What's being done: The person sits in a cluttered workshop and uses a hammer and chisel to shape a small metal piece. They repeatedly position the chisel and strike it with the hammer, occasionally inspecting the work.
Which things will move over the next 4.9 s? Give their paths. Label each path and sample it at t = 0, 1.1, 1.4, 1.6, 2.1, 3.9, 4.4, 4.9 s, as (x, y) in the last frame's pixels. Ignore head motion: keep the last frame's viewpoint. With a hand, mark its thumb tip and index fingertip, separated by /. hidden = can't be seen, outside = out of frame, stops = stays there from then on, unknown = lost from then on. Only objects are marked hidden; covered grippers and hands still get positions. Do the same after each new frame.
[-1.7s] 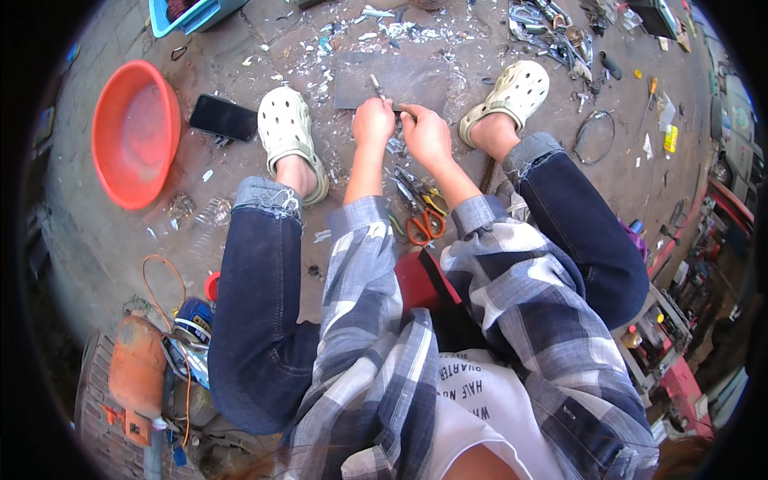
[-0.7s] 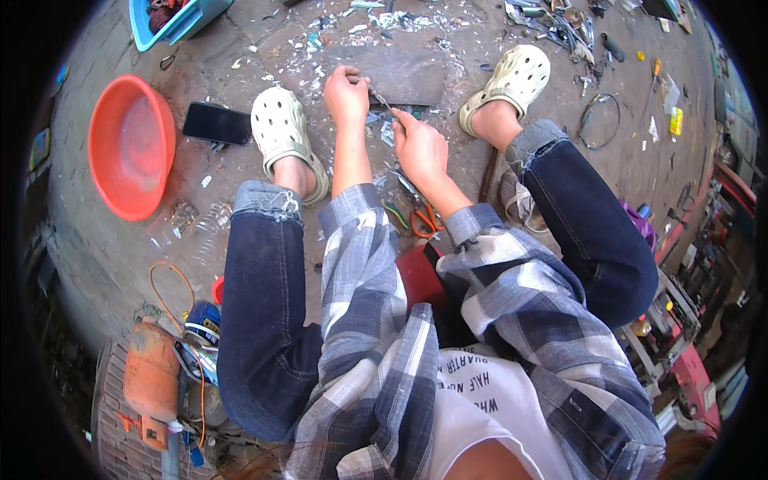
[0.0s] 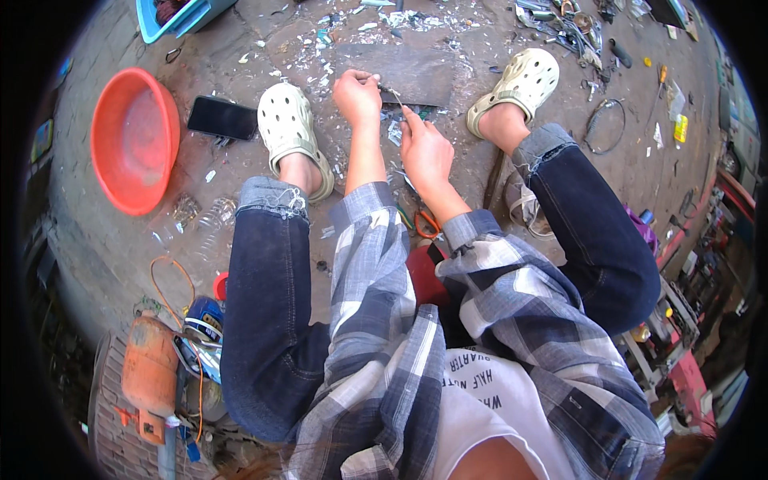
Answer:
green-handled screwdriver (chisel): (403, 110) (407, 112) (405, 114) (406, 114) (405, 114) (411, 130) (404, 130) (407, 118)
left hand: (375, 79)/(368, 80) (377, 90)/(369, 85) (381, 88)/(368, 81) (383, 88)/(370, 82) (382, 87)/(370, 84) (360, 86)/(347, 83) outside (347, 93)/(346, 85)
right hand: (406, 126)/(408, 110) (413, 123)/(413, 113) (410, 125)/(409, 114) (411, 123)/(410, 112) (407, 123)/(409, 111) (413, 132)/(415, 129) (392, 133)/(391, 131) (403, 125)/(409, 115)

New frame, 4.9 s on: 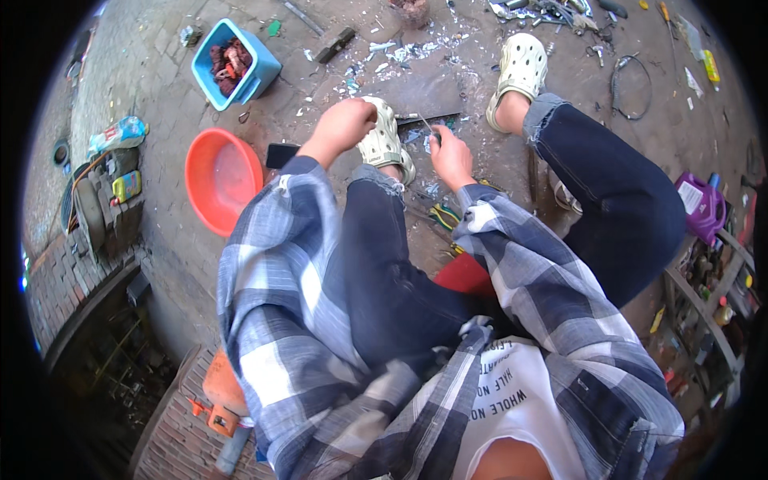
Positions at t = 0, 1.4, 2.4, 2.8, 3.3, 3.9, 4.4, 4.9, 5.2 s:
green-handled screwdriver (chisel): (433, 133) (416, 132) (409, 120) (415, 119) (422, 117) (430, 115) (433, 115) (421, 122) (421, 120)
left hand: (370, 124)/(368, 118) (391, 122)/(389, 115) (392, 120)/(390, 112) (391, 120)/(390, 110) (391, 120)/(390, 110) (391, 119)/(391, 110) (398, 127)/(395, 117) (399, 134)/(397, 127) (400, 136)/(397, 128)
right hand: (430, 139)/(435, 130) (425, 145)/(420, 132) (414, 139)/(416, 132) (405, 107)/(407, 105) (393, 90)/(396, 87) (427, 112)/(429, 108) (428, 119)/(431, 116) (423, 122)/(427, 119) (420, 119)/(426, 115)

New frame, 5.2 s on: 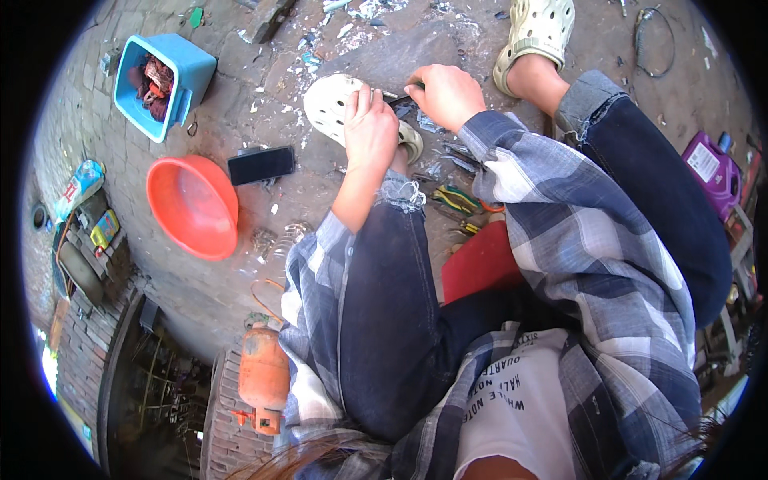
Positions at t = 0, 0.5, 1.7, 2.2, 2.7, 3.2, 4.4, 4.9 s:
green-handled screwdriver (chisel): (410, 92) (392, 92) (398, 98) (394, 89) (389, 85) (387, 82) (390, 100) (392, 98)
wooden-handled hammer: (549, 138) (549, 138) (549, 138) (549, 138) (549, 138) (549, 138) (549, 138) (545, 99)
left hand: (386, 114)/(381, 104) (388, 116)/(381, 107) (388, 109)/(383, 104) (392, 106)/(392, 103) (388, 104)/(390, 97) (387, 103)/(386, 101) (386, 104)/(391, 85) (381, 108)/(384, 88)
right hand: (409, 92)/(416, 84) (395, 97)/(399, 85) (413, 109)/(408, 100) (409, 107)/(411, 103) (406, 102)/(406, 98) (402, 100)/(403, 98) (511, 172)/(522, 170) (535, 100)/(549, 96)

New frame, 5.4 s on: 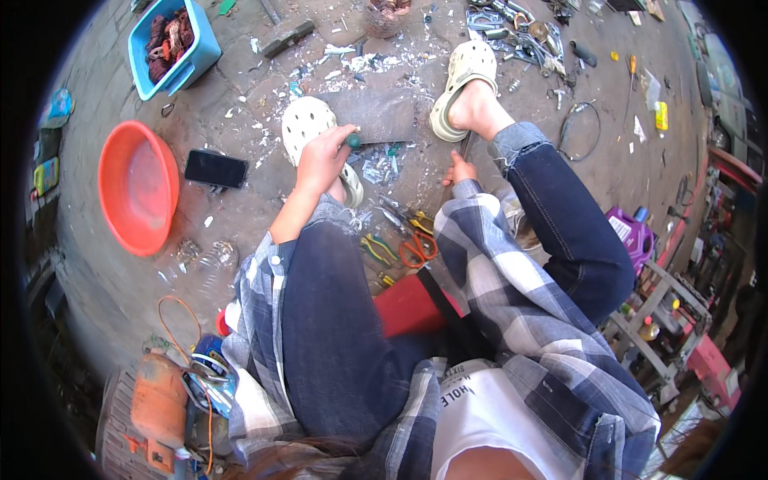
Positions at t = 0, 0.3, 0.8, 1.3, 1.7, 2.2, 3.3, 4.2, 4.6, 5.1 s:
green-handled screwdriver (chisel): (353, 140) (355, 133) (362, 110) (351, 126) (334, 145) (352, 148) (330, 130) (312, 140) (319, 144) (321, 144)
wooden-handled hammer: (463, 154) (465, 163) (469, 161) (477, 143) (485, 137) (455, 160) (394, 194) (441, 155) stops
left hand: (351, 142)/(361, 124) (354, 139)/(356, 124) (357, 127)/(358, 116) (355, 132)/(354, 119) (345, 148)/(344, 132) (344, 154)/(357, 129) (343, 130)/(341, 123) (330, 134)/(330, 127) (338, 140)/(335, 130) (339, 141)/(337, 131)
right hand: (458, 146)/(455, 162) (454, 151)/(451, 167) (472, 141)/(453, 151) (489, 133)/(465, 131) (496, 112)/(480, 106) (453, 150)/(441, 168) (393, 209)/(402, 208) (362, 131)/(366, 120) (363, 137)/(366, 129) (361, 136)/(362, 127)

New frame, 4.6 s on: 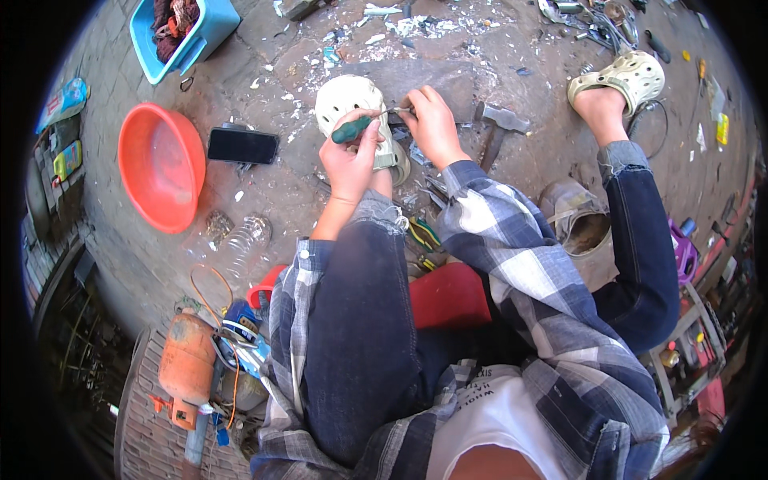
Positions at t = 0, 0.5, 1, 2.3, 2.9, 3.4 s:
green-handled screwdriver (chisel): (354, 128) (356, 129) (378, 144) (392, 140) (390, 137) (384, 128)
wooden-handled hammer: (494, 142) (494, 142) (494, 142) (492, 150) (454, 210) (413, 216)
left hand: (376, 124)/(372, 112) (377, 125)/(374, 113) (393, 137)/(387, 123) (390, 136)/(397, 120) (386, 136)/(393, 120) (389, 127)/(386, 109)
right hand: (406, 116)/(410, 107) (404, 115)/(405, 105) (402, 111)/(404, 102) (480, 147)/(490, 151) (470, 196)/(436, 223) (404, 243)/(404, 237)

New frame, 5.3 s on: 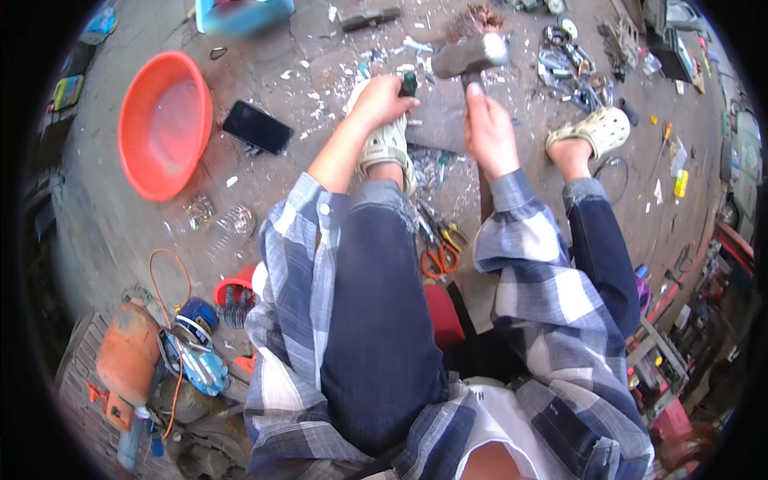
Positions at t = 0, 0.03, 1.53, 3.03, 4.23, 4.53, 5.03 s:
green-handled screwdriver (chisel): (408, 86) (409, 88) (405, 93) (419, 100) (356, 108) (351, 107) (363, 109)
wooden-handled hammer: (475, 96) (481, 98) (645, 236) (490, 89) (507, 139) stops
left hand: (416, 106)/(402, 99) (416, 107)/(402, 99) (411, 109)/(401, 100) (423, 115)/(416, 104) (378, 108)/(379, 106) (374, 109)/(373, 105) (395, 108)/(398, 104)
right hand: (470, 90)/(464, 120) (476, 89)/(468, 118) (665, 238)/(635, 250) (478, 95)/(479, 117) (422, 121)/(423, 111) (422, 109)/(421, 105) (425, 130)/(434, 119)

